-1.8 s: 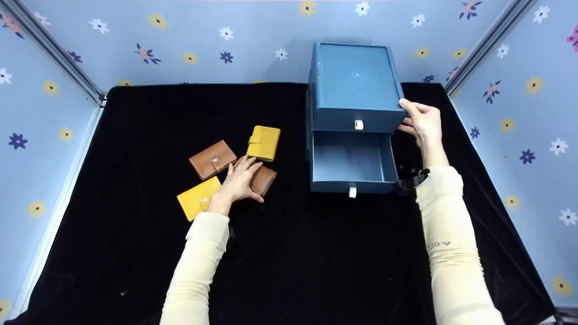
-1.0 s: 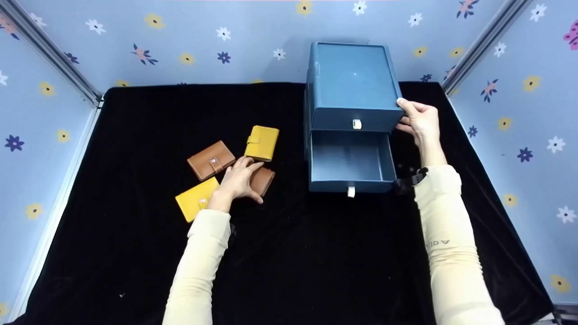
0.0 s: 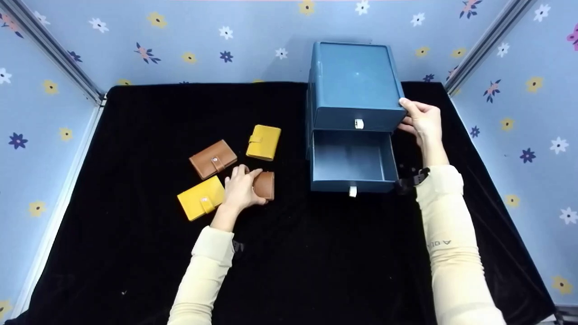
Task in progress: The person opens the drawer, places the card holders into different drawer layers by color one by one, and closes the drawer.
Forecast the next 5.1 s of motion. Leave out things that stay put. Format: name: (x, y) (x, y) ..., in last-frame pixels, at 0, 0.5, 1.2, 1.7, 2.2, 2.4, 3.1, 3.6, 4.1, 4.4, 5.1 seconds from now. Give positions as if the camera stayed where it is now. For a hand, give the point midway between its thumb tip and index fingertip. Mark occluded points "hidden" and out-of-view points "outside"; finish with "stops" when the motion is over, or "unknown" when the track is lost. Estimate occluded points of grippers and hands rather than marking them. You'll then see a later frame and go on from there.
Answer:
brown leather card holder: (259, 185) (265, 183) (290, 171) (314, 160) (340, 154) (349, 154) (363, 157) (342, 169) stops
left hand: (259, 181) (265, 178) (288, 166) (312, 155) (337, 150) (346, 149) (359, 151) (355, 146) (329, 140) (310, 138) (261, 142)

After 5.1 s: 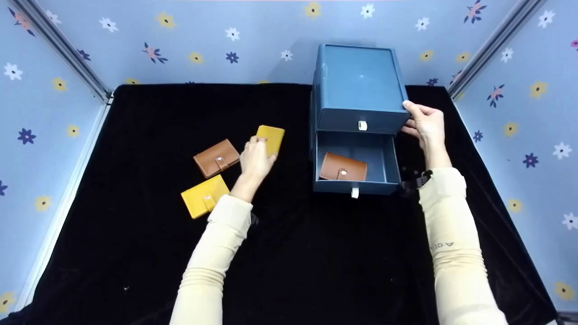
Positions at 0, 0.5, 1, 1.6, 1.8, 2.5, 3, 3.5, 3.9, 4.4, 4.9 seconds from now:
brown leather card holder: (217, 158) (217, 158) (217, 158) (217, 158) (217, 158) (227, 153) (227, 148) (233, 147) (246, 148) (266, 151) (290, 154)
left hand: (265, 142) (245, 145) (230, 144) (220, 148) (219, 149) (219, 149) (220, 144) (226, 143) (239, 144) (259, 145) (283, 149)

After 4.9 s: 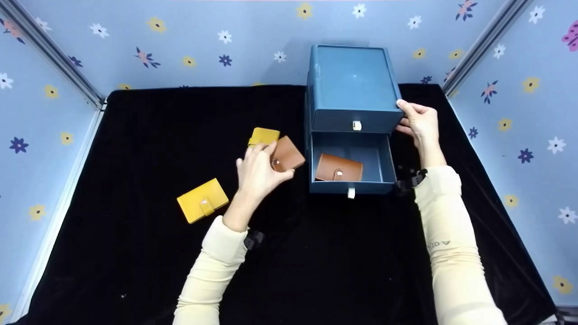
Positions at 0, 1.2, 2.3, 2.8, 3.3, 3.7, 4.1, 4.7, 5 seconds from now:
brown leather card holder: (283, 156) (336, 150) (346, 156) (337, 156) stops
left hand: (278, 151) (331, 145) (350, 143) (353, 153) (352, 177) (347, 191) (345, 195) (347, 193) (347, 190)

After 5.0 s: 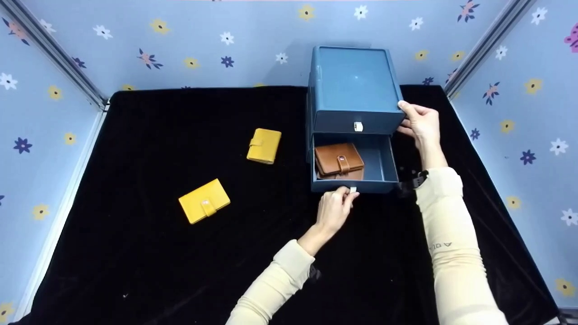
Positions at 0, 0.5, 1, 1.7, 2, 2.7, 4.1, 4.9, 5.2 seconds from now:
blue drawer with white pull tab: (353, 167) (353, 161) (352, 153) (351, 146) stops
blue drawer with white pull tab: hidden hidden hidden (353, 159) (353, 159) (353, 159) (346, 157) (344, 164) (344, 167)
left hand: (348, 191) (348, 177) (346, 163) (344, 150) (343, 146) (343, 154) (338, 159) (337, 170) (338, 177)

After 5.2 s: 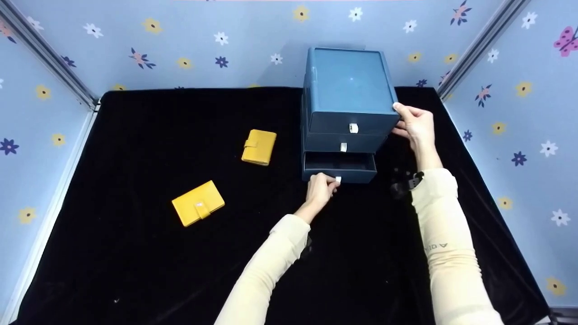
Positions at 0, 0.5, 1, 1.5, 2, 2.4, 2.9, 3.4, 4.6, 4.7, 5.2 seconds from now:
blue drawer with white pull tab: (340, 169) (342, 175) (343, 181) (344, 186) stops
left hand: (333, 178) (336, 193) (338, 205) (339, 215) (340, 217) (335, 212) (324, 196) (301, 176) (260, 147) stops

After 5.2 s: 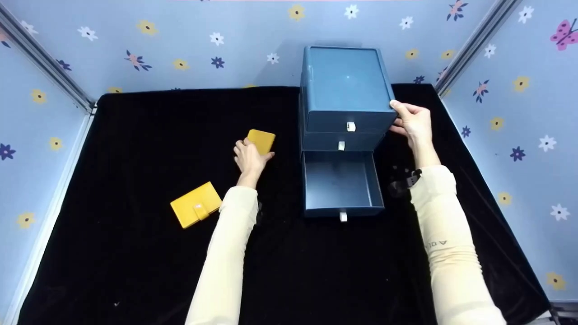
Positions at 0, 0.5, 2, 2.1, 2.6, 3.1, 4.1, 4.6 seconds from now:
yellow leather card holder: (258, 144) (259, 144) (262, 150) (263, 150) (274, 157) (287, 167) (334, 173) (347, 171)
left hand: (255, 143) (253, 142) (255, 148) (256, 149) (265, 155) (278, 164) (324, 170) (338, 166)

